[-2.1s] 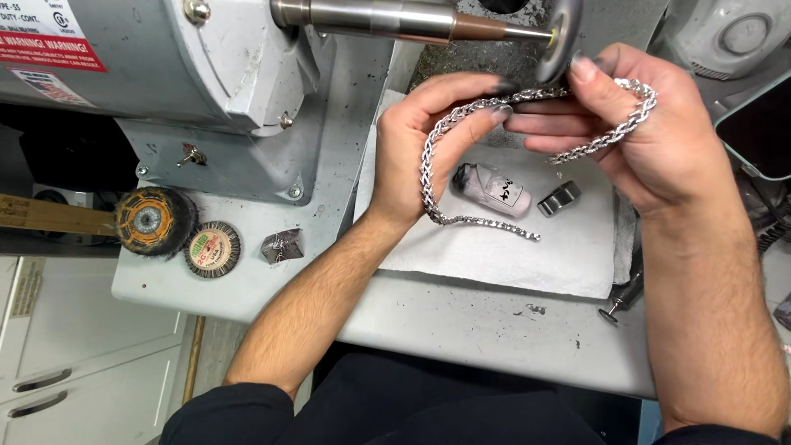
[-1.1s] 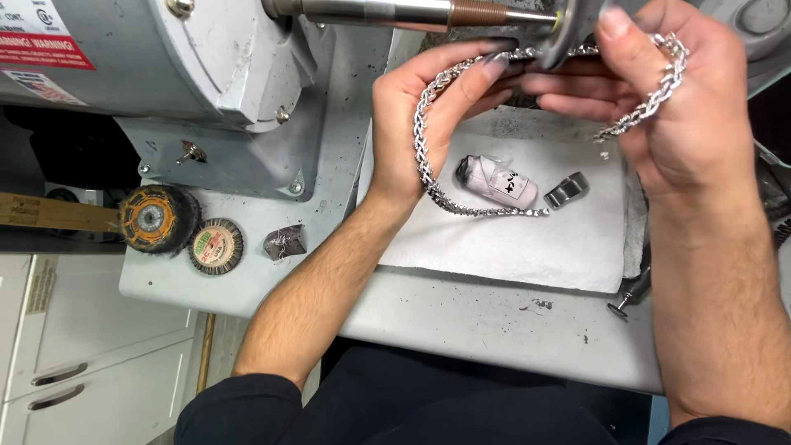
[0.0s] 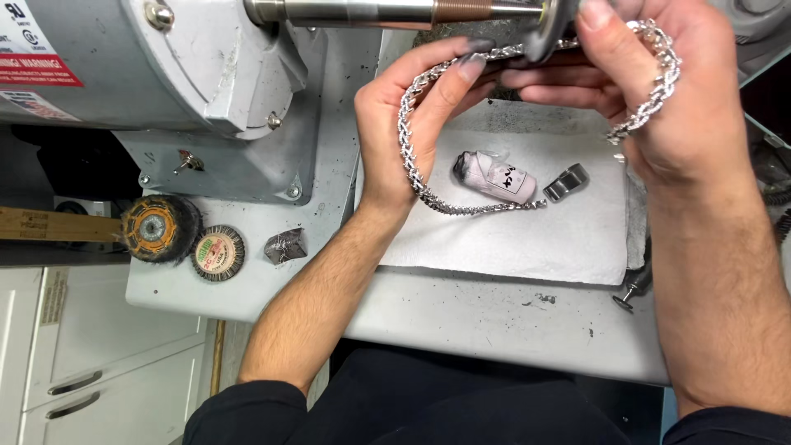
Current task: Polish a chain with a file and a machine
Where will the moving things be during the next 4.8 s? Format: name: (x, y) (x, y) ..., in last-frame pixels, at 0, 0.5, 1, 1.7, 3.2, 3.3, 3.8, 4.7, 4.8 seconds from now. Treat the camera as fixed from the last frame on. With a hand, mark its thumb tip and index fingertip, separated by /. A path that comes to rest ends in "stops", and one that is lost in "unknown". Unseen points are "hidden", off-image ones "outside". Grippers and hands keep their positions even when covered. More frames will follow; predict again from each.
silver braided chain: (412, 95) (409, 94) (409, 94) (400, 110) (424, 101) (423, 102) (413, 102) (410, 106) (409, 107)
left hand: (472, 68)/(478, 46) (465, 67)/(470, 48) (465, 66)/(464, 45) (448, 77)/(448, 71) (501, 60)/(505, 38) (499, 61)/(506, 42) (487, 63)/(487, 49) (477, 70)/(477, 58) (476, 69)/(473, 56)
right hand: (578, 5)/(537, 18) (577, 2)/(529, 19) outside/(522, 23) (610, 10)/(580, 47) outside/(579, 13) outside/(580, 14) outside/(563, 7) outside/(548, 19) outside/(558, 6)

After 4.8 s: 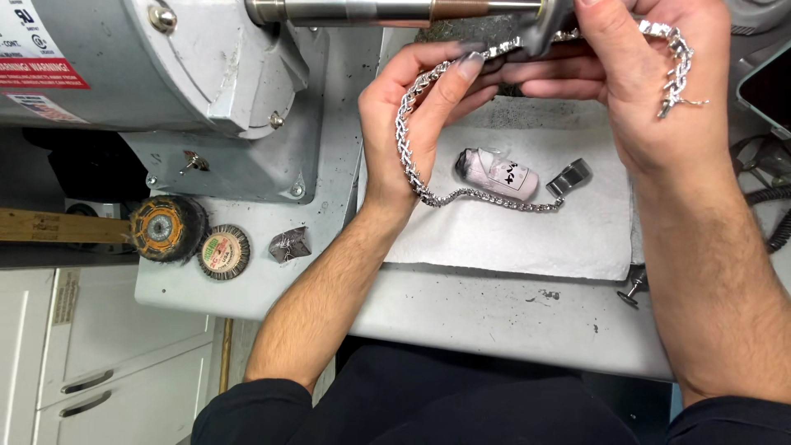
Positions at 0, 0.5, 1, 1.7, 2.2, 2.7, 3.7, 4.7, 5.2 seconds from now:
silver braided chain: (405, 105) (402, 110) (428, 126) (409, 114) (406, 106) (407, 110) (396, 142) (422, 143) (423, 134)
left hand: (471, 66)/(468, 53) (468, 71)/(465, 60) (500, 95)/(496, 70) (491, 69)/(496, 57) (487, 57)/(490, 45) (482, 62)/(488, 47) (474, 93)/(470, 91) (498, 82)/(500, 69) (500, 68)/(502, 52)
right hand: outside/(552, 2) outside/(542, 25) (590, 3)/(589, 62) (553, 62)/(585, 59) (556, 43)/(584, 51) (562, 37)/(556, 46) (577, 65)/(600, 61) (547, 84)/(560, 71) (552, 48)/(560, 56)

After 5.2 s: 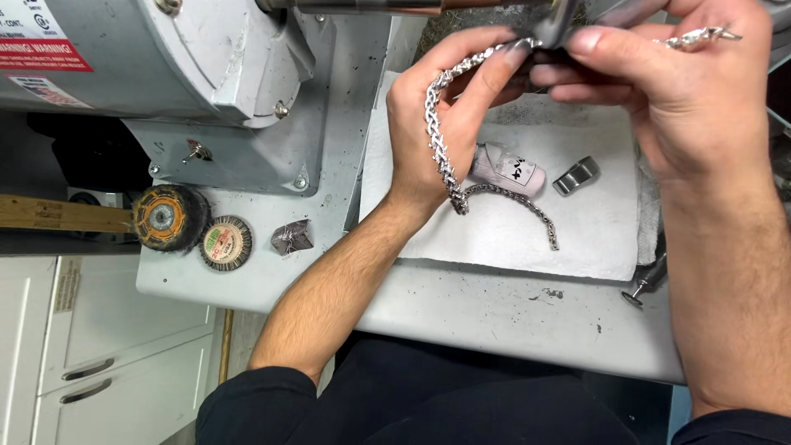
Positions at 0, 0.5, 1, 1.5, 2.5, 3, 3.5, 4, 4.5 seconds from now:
silver braided chain: (433, 124) (431, 122) (422, 128) (419, 127) (411, 142) (414, 163) (420, 157) (406, 147) (404, 147)
left hand: (514, 56)/(517, 40) (517, 49)/(522, 37) (506, 46)/(513, 37) (506, 49)/(509, 33) (495, 70)/(493, 51) (509, 93)/(498, 43) (509, 67)/(505, 52) (512, 54)/(512, 39) (513, 53)/(515, 40)
right hand: (568, 37)/(577, 45) outside outside outside outside/(597, 39) (556, 72)/(604, 68) (583, 47)/(604, 34) (580, 22)/outside (581, 20)/(577, 31)

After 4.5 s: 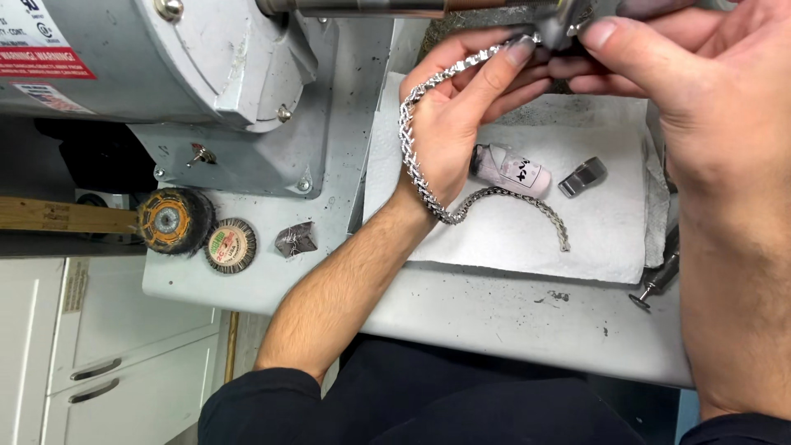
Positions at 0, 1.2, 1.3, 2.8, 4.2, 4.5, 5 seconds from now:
left hand: (518, 56)/(520, 42) (503, 58)/(502, 46) (503, 60)/(502, 46) (493, 53)/(495, 43) (514, 57)/(514, 39) (515, 49)/(512, 30) (514, 50)/(516, 28)
right hand: (587, 22)/(584, 33) (583, 26)/(598, 7) (580, 27)/outside (578, 32)/(577, 46) (570, 34)/(591, 37) (578, 23)/(594, 30) (575, 24)/(585, 29)

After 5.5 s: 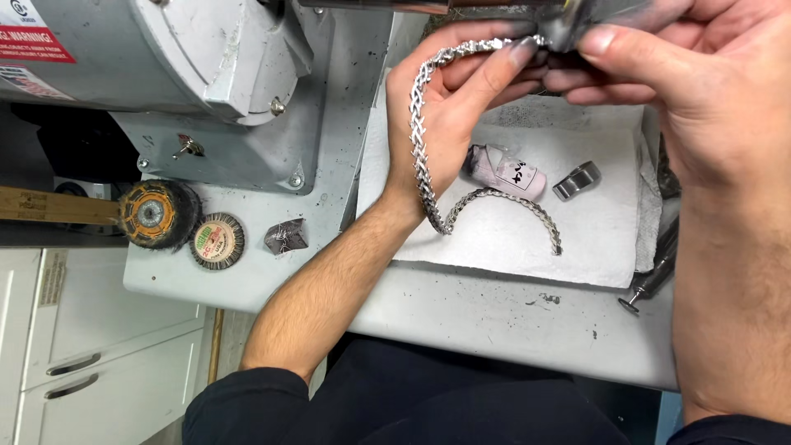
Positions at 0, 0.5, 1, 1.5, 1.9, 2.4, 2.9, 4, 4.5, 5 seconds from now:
silver braided chain: (419, 153) (414, 173) (411, 157) (413, 152) (410, 153) (404, 177) (412, 171) (414, 153) (407, 171) (402, 169)
left hand: (520, 55)/(518, 31) (509, 77)/(504, 65) (511, 54)/(515, 36) (517, 49)/(532, 28) (513, 49)/(529, 34) (502, 78)/(494, 64) (519, 68)/(514, 47) (522, 50)/(516, 27) (516, 85)/(511, 59) (512, 65)/(509, 38)
right hand: (580, 33)/(587, 36) (574, 71)/(595, 53) (580, 41)/(588, 30) (577, 40)/(606, 33) (575, 38)/(587, 32) (569, 87)/(608, 67) (561, 60)/(586, 56) (568, 42)/(571, 32) (579, 92)/(625, 54) (561, 66)/(618, 41)

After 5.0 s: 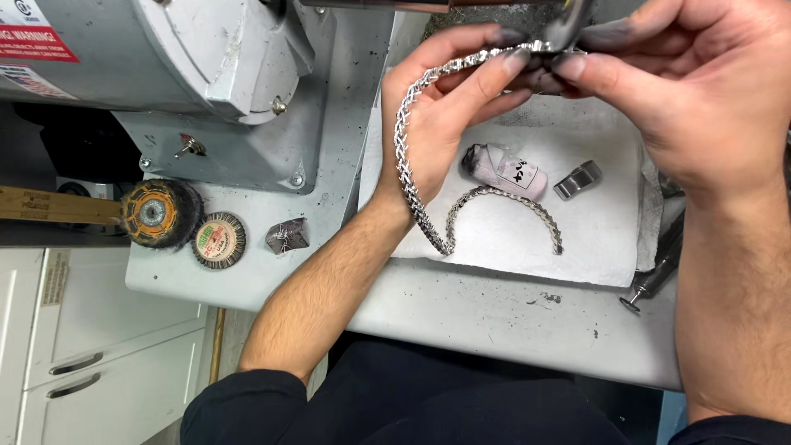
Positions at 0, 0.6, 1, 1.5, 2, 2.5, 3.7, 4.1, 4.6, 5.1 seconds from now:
silver braided chain: (403, 168) (405, 156) (404, 156) (398, 169) (400, 160) (398, 159) (396, 175) (405, 161) (399, 216) (425, 267)
left hand: (513, 63)/(509, 37) (520, 48)/(519, 26) (514, 50)/(513, 27) (506, 67)/(504, 47) (504, 54)/(500, 31) (505, 51)/(504, 29) (507, 79)/(504, 57) (505, 55)/(506, 36) (513, 119)/(514, 86) (529, 193)/(531, 164)
right hand: (561, 65)/(619, 39) (568, 49)/(600, 36) (565, 47)/(604, 43) (562, 70)/(626, 55) (546, 58)/(579, 39) (551, 56)/(589, 41) (562, 86)/(644, 64) (553, 59)/(601, 46) (570, 133)/(661, 124) (583, 197)/(652, 192)

